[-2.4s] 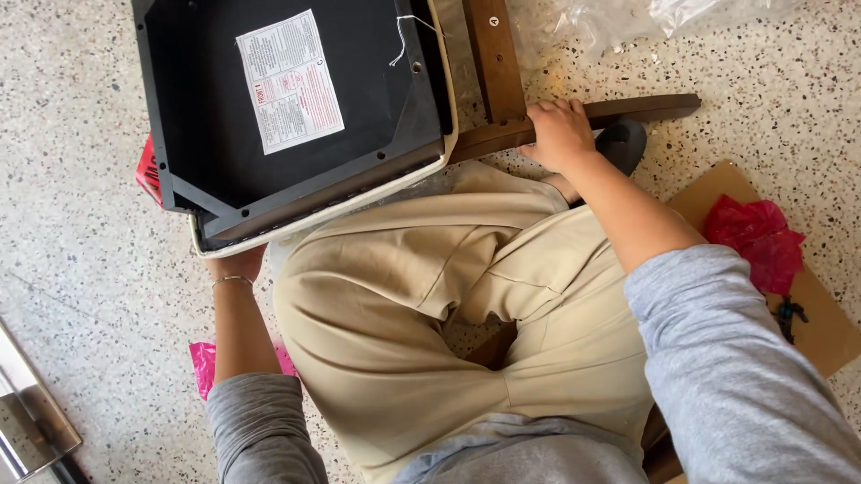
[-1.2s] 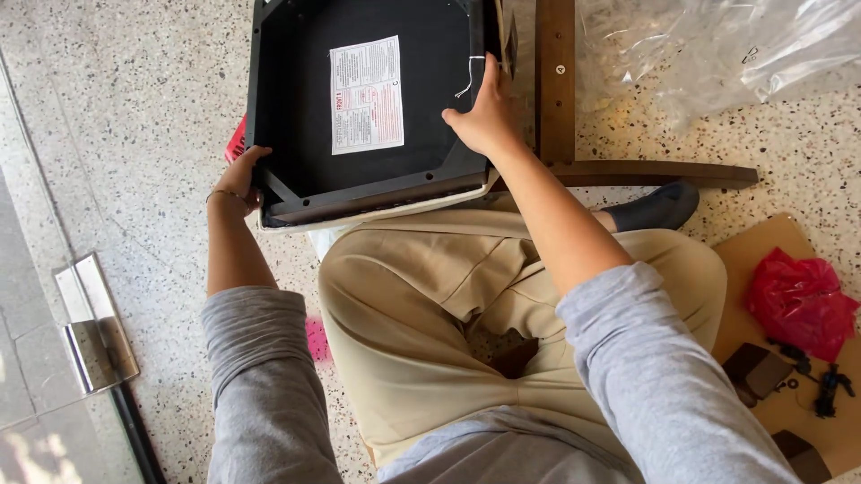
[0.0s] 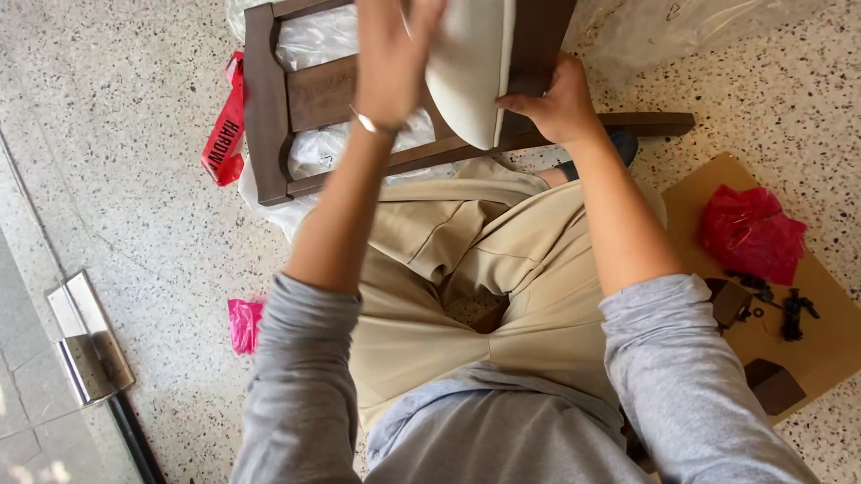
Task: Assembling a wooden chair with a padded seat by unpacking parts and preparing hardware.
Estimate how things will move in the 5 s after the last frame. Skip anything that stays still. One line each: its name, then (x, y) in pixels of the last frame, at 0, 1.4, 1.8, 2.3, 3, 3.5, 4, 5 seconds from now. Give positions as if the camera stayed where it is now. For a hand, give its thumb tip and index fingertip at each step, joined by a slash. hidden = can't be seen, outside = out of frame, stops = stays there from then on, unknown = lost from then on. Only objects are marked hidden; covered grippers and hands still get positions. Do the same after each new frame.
cream padded chair seat with dark wooden base: (495, 54) (342, 34) outside outside (342, 28) (304, 11) (305, 39) (329, 64)
dark wooden chair back frame: (404, 87) (263, 62) (255, 45) (289, 53) (288, 62) (256, 61) (201, 77) (444, 143)
left hand: (446, 38)/outside (349, 85)/(269, 4) (342, 89)/(260, 15) (346, 86)/(266, 35) (349, 83)/(284, 32) (318, 109)/(269, 64) (328, 114)/(254, 78) (337, 108)/(305, 105)
right hand: (490, 104)/(500, 57) (414, 151)/(424, 125) (387, 144)/(400, 74) (481, 152)/(487, 111) (472, 148)/(486, 104) (490, 176)/(500, 156) (366, 154)/(362, 114) (411, 147)/(414, 100)

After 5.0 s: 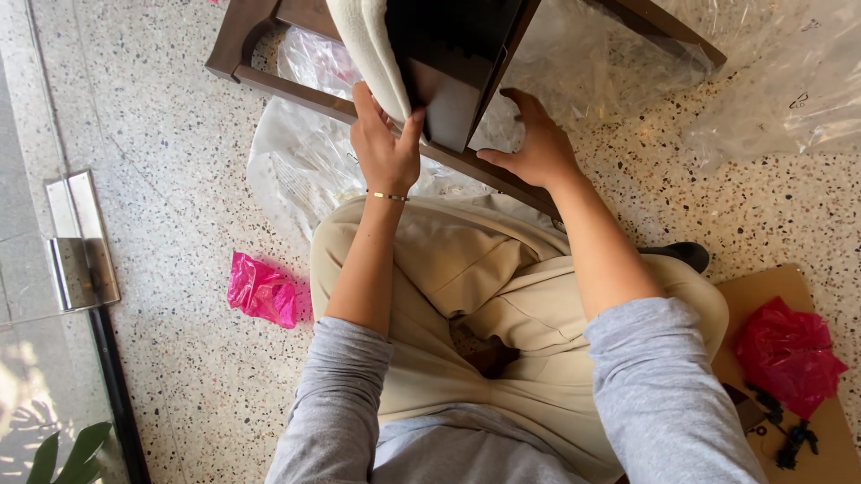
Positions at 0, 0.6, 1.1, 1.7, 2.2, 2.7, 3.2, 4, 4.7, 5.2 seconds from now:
cream padded chair seat with dark wooden base: (430, 54) (368, 42) (362, 86) (383, 50) (406, 7) outside (374, 38) (370, 53) stops
bundle of long black bolts: (794, 444) (794, 444) (794, 444) (749, 445) (831, 457) (790, 230) (498, 129) (529, 166) (533, 185) (526, 190)
left hand: (424, 105)/(390, 90) (460, 134)/(372, 111) (356, 142)/(335, 134) (372, 133)/(310, 127) (388, 126)/(317, 111) (397, 98)/(306, 66) (421, 105)/(254, 59) (540, 171)/(546, 163) (535, 197)/(523, 192) (528, 198)/(524, 187)
right hand: (481, 160)/(500, 109) (498, 208)/(507, 170) (756, 477)/(762, 475) (721, 446)/(739, 460) (836, 475)/(839, 473) (833, 248)/(828, 241) (529, 113)/(520, 111) (560, 181)/(561, 169) (556, 204)/(555, 205) (538, 211)/(540, 220)

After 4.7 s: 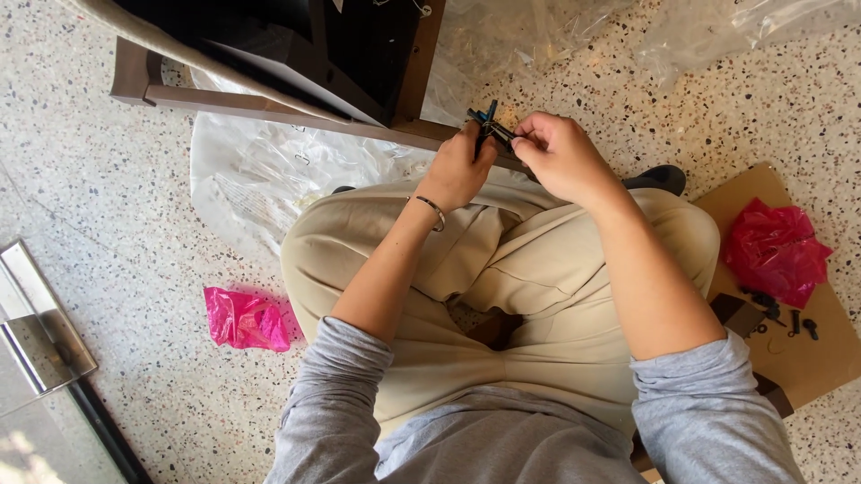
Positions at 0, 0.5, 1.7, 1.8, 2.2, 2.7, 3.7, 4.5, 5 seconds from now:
cream padded chair seat with dark wooden base: (282, 47) (282, 47) (282, 47) (282, 47) (282, 47) (282, 47) (277, 73) (304, 84) (313, 88)
bundle of long black bolts: (487, 128) (479, 134) (639, 175) (697, 192) (717, 252) (718, 254) (722, 262) stops
single long black bolt with blue tip: hidden (497, 141) (791, 171) (827, 229) (771, 288) (684, 123) (397, 57) hidden hidden
left hand: (492, 142)/(479, 140) (486, 145)/(479, 134) (624, 169)/(646, 172) (674, 186)/(704, 189) (688, 253)/(700, 246) (520, 171)/(513, 160) (368, 96)/(234, 69) (345, 71)/(185, 61) (354, 68)/(206, 56)
right hand: (515, 144)/(514, 145) (498, 155)/(503, 164) (776, 201)/(769, 190) (796, 248)/(796, 240) (754, 303)/(751, 289) (707, 131)/(702, 134) (389, 63)/(391, 59) (392, 87)/(398, 80) (393, 85)/(391, 78)

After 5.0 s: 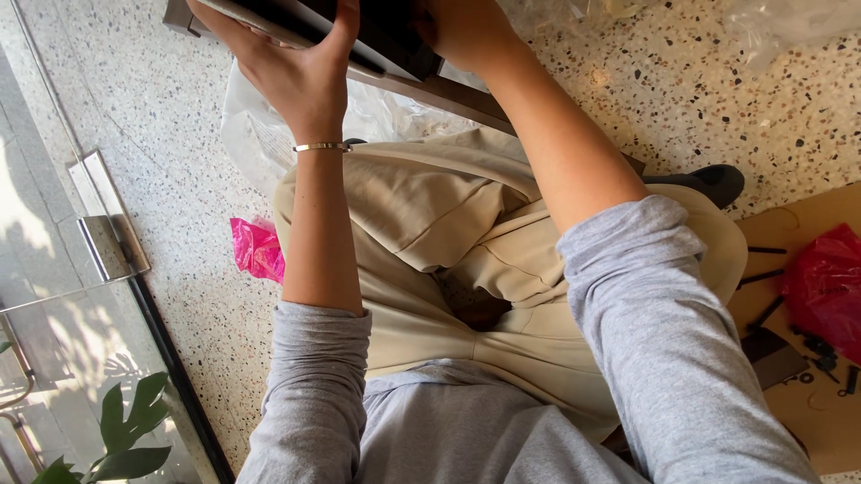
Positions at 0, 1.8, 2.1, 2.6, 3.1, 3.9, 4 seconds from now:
cream padded chair seat with dark wooden base: (357, 24) (351, 15) (349, 13) (388, 8) (371, 9) stops
left hand: (351, 2)/outside outside (399, 24)/(219, 13) outside outside outside outside
right hand: (421, 26)/(421, 18) (426, 35)/(424, 11) (418, 102)/(415, 22) (437, 58)/outside outside outside outside

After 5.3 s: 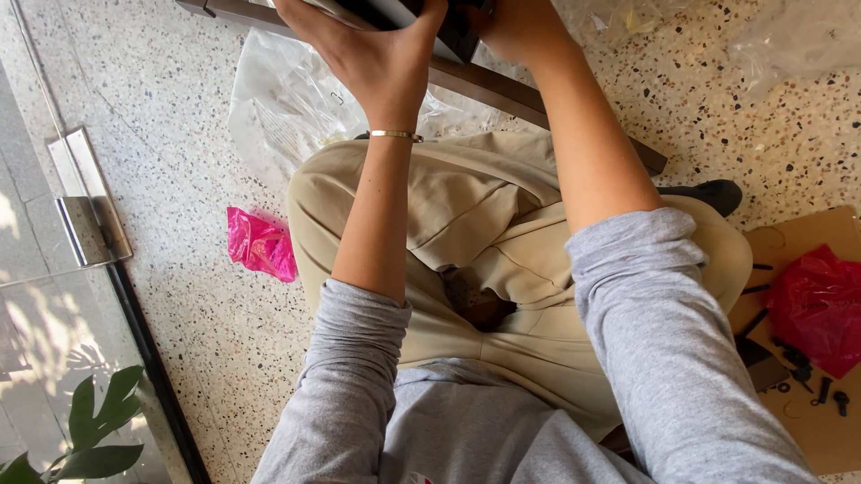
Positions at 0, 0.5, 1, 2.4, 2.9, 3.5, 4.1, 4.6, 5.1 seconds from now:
cream padded chair seat with dark wooden base: (404, 13) (429, 38) (415, 25) outside outside outside outside outside outside
left hand: outside (442, 7)/outside outside outside outside outside outside outside outside

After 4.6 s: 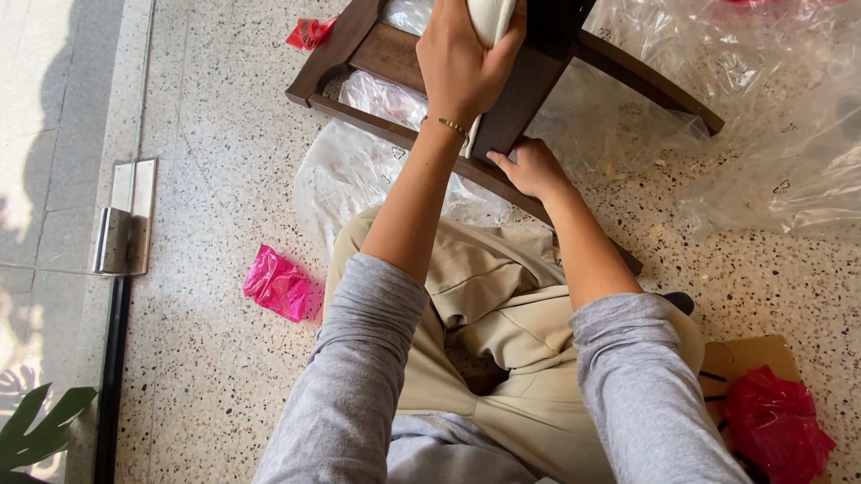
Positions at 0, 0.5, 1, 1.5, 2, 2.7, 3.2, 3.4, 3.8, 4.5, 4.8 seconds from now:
cream padded chair seat with dark wooden base: (525, 54) (514, 61) (517, 62) (516, 59) (503, 53) (466, 63) (476, 63) (484, 56) (482, 57) (511, 60) (511, 54)
left hand: (520, 17)/outside (509, 10)/(476, 9) (514, 18)/(480, 15) (507, 26)/outside (470, 36)/outside (428, 59)/(383, 11) (448, 44)/outside (463, 44)/outside (455, 51)/outside (490, 60)/outside (493, 62)/outside
right hand: (490, 157)/(498, 150) (491, 155)/(499, 149) (491, 156)/(500, 151) (506, 162)/(504, 142) (510, 137)/(505, 136) (503, 142)/(504, 130) (509, 144)/(513, 147) (509, 148)/(510, 145) (512, 148)/(519, 150) (502, 134)/(497, 115) (505, 138)/(504, 113)

